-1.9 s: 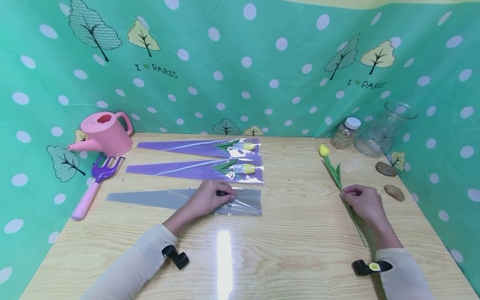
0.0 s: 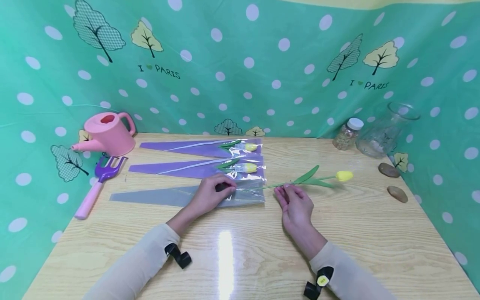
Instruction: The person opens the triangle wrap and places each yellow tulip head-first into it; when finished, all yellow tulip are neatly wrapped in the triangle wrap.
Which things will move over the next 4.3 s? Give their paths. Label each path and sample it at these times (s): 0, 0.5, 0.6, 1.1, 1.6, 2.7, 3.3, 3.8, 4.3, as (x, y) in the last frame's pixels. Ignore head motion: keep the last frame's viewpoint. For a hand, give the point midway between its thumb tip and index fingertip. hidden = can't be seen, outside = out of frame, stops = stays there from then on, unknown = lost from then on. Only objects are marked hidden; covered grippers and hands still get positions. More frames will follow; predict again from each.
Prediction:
yellow tulip with green stem: (293, 184) (274, 193) (274, 197) (275, 198) (274, 197) (251, 191) (238, 190) stops
right hand: (284, 185) (273, 190) (274, 189) (304, 190) (303, 190) (283, 189) (273, 191) (290, 185) (288, 191)

